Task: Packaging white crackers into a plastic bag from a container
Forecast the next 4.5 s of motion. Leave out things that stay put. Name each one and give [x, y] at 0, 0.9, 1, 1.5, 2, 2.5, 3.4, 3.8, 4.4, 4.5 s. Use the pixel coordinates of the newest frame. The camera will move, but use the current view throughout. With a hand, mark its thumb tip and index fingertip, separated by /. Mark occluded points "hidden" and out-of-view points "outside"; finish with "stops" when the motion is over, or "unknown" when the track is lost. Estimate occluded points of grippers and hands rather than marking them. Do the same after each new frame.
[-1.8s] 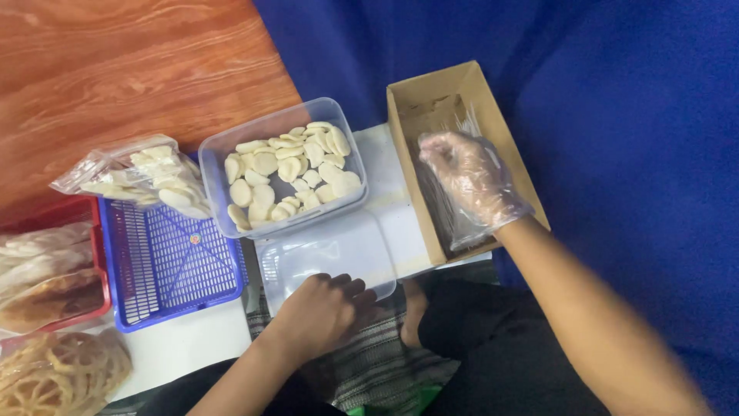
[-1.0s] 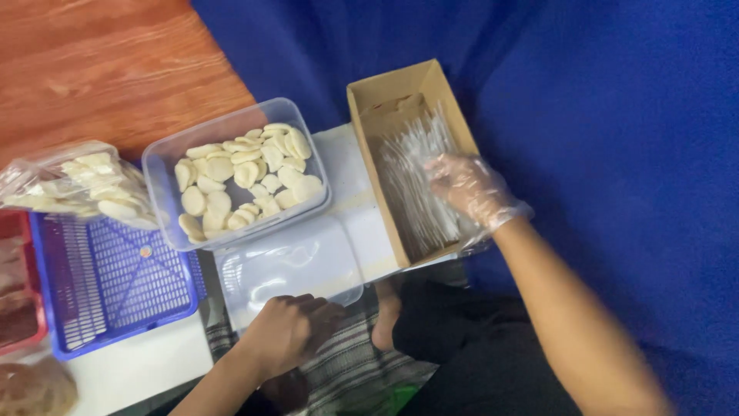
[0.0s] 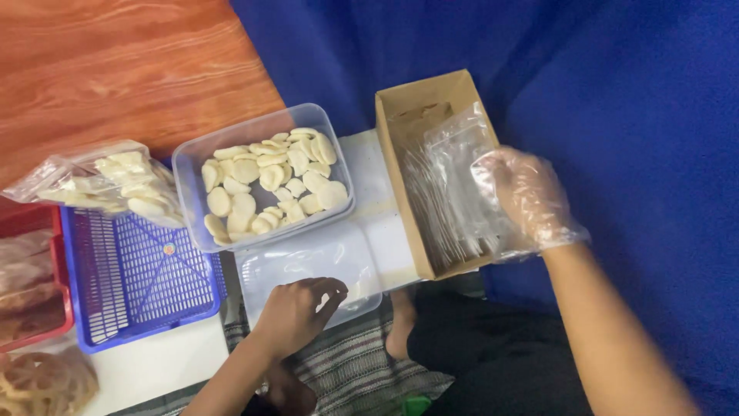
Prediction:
clear plastic zip bag: [468, 176] [460, 181] [461, 175] [479, 179] [471, 169] [470, 169] [473, 170] [474, 175] [436, 222] [411, 237]
left hand: [341, 293]/[343, 293] [457, 255]/[465, 230] [456, 253]/[464, 228] [476, 255]/[462, 220] [477, 255]/[460, 223] [466, 245]/[457, 207] [459, 248]/[450, 232] [457, 247]/[448, 252] [408, 293]/[420, 274] [395, 307]/[402, 287]
right hand: [493, 165]/[481, 165] [481, 176]/[481, 176] [473, 184]/[472, 180] [494, 185]/[497, 186] [479, 180]/[480, 189] [485, 188]/[485, 192] [460, 180]/[466, 167] [460, 191]/[460, 175] [429, 188]/[432, 166] [415, 196]/[418, 163]

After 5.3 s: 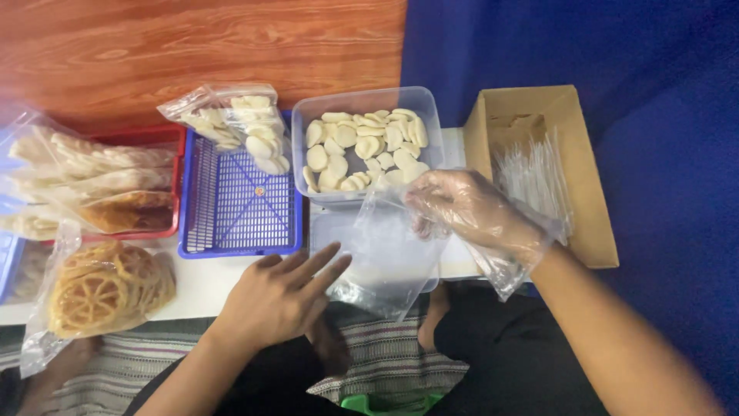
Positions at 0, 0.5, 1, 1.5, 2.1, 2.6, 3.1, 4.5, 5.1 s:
clear plastic zip bag: [383, 248] [360, 209] [346, 205] [344, 192] [329, 199] [341, 195] [338, 187] [341, 196] [341, 198]
left hand: [325, 289]/[345, 255] [393, 261]/[324, 169] [368, 233]/[320, 162] [366, 243]/[321, 147] [357, 243]/[322, 147] [374, 239]/[336, 142] [371, 235]/[332, 138] [374, 235]/[330, 137] [369, 239]/[333, 142]
right hand: [408, 201]/[406, 205] [368, 199]/[358, 198] [350, 177]/[344, 184] [352, 175]/[343, 178] [320, 169]/[315, 184] [343, 175]/[330, 180] [363, 179]/[351, 176] [349, 187]/[337, 181] [357, 197]/[348, 180]

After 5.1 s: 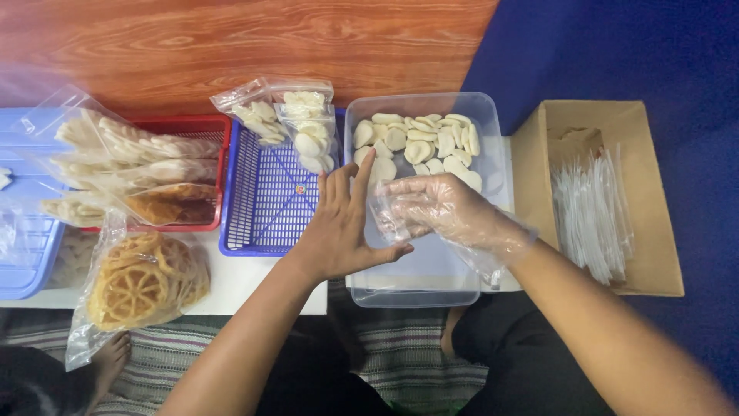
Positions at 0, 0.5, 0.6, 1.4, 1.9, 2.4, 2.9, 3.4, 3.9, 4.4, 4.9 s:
clear plastic zip bag: [379, 210] [367, 205] [366, 207] [332, 200] [332, 191] [349, 182] [365, 195] [371, 191] [364, 191] [349, 196] [338, 205]
left hand: [411, 254]/[370, 149] [396, 256]/[360, 151] [394, 254]/[358, 151] [356, 208]/[328, 167] [351, 206]/[353, 205] [359, 200]/[347, 215] [395, 253]/[357, 139] [388, 230]/[365, 142] [378, 230]/[353, 148] [363, 225]/[334, 162] [368, 239]/[346, 172]
right hand: [397, 209]/[382, 189] [371, 231]/[357, 211] [369, 224]/[357, 206] [361, 220]/[348, 207] [355, 209]/[341, 197] [362, 192]/[356, 177] [368, 221]/[355, 219] [375, 199]/[367, 191] [367, 200]/[351, 186] [407, 154]/[402, 157] [338, 227]/[346, 214]

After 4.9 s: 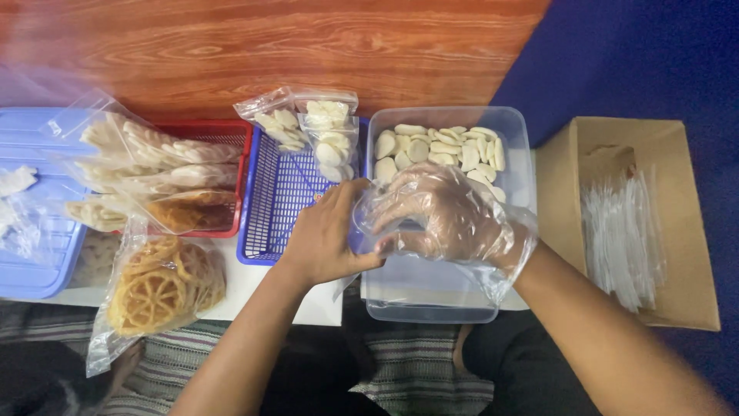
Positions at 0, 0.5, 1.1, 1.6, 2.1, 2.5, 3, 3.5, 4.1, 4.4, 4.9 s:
clear plastic zip bag: [365, 225] [374, 259] [359, 236] [354, 235] [355, 239] [365, 232] [370, 205] [399, 191] [379, 189] [370, 191] [363, 196]
handful of white crackers: hidden hidden hidden [409, 189] [400, 192] [413, 186] [434, 163] [460, 184] [456, 152] [415, 171] [386, 180]
left hand: [393, 259]/[372, 189] [396, 280]/[397, 215] [383, 243]/[360, 192] [378, 250]/[353, 199] [377, 255]/[357, 205] [390, 248]/[366, 196] [406, 229]/[380, 165] [430, 218]/[406, 149] [413, 214]/[379, 151] [409, 213]/[372, 152] [404, 215]/[362, 158]
right hand: [367, 253]/[373, 236] [394, 276]/[374, 257] [425, 195]/[397, 190] [398, 194]/[408, 169] [392, 205]/[397, 172] [411, 190]/[409, 177] [437, 163]/[431, 149] [443, 185]/[440, 175] [460, 142]/[445, 117] [416, 153]/[409, 138] [420, 157]/[399, 148]

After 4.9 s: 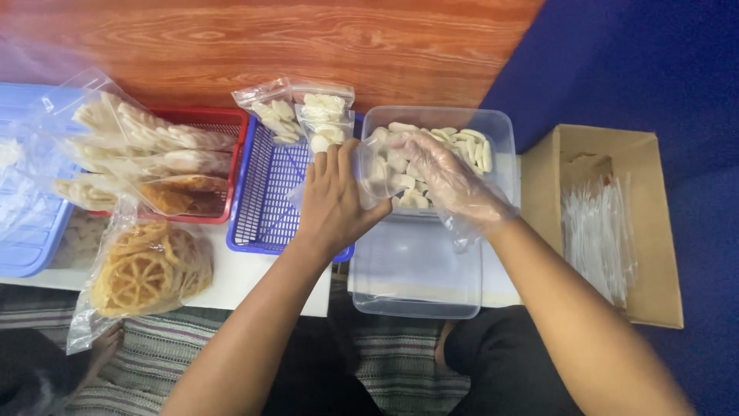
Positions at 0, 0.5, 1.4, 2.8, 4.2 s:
clear plastic zip bag: [356, 183] [350, 190] [359, 195] [367, 195] [401, 190]
handful of white crackers: hidden hidden [381, 182] [428, 153] [443, 161]
left hand: [394, 203]/[356, 145] [377, 216]/[350, 150] [374, 224]/[356, 164] [398, 215]/[365, 155] [437, 217]/[407, 146]
right hand: [412, 145]/[392, 137] [410, 157]/[408, 153] [376, 190]/[374, 172] [444, 153]/[439, 136] [439, 162]/[439, 136]

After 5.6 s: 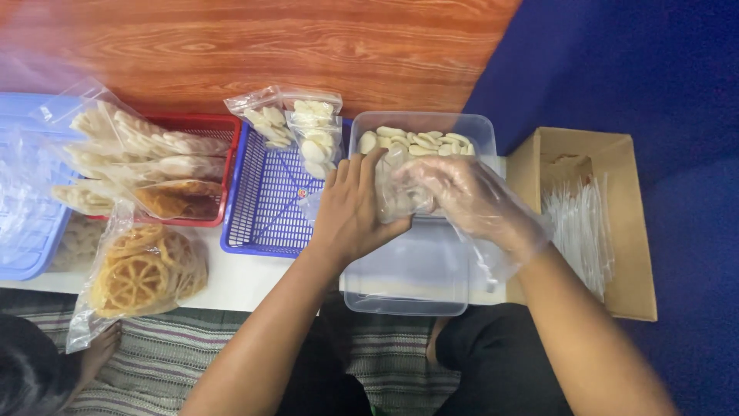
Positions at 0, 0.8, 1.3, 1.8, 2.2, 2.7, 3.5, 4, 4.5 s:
clear plastic zip bag: [375, 191] [377, 151] [362, 178] [364, 175] [370, 169] [369, 169] [367, 178] stops
handful of white crackers: [395, 181] [368, 169] [360, 187] [366, 190] [359, 170] [369, 177] [357, 182] stops
left hand: [413, 223]/[384, 150] [351, 182]/[302, 135] [360, 207]/[345, 177] [359, 194]/[348, 167] [373, 206]/[354, 177] [355, 177]/[354, 166] [357, 189]/[349, 177] [354, 180]/[346, 172] [368, 203]/[355, 182]
right hand: [407, 170]/[395, 178] [425, 159]/[406, 149] [394, 211]/[381, 171] [396, 196]/[388, 178] [404, 184]/[388, 160] [402, 188]/[387, 160] [395, 197]/[382, 176] [392, 192]/[386, 180] [389, 191]/[378, 169]

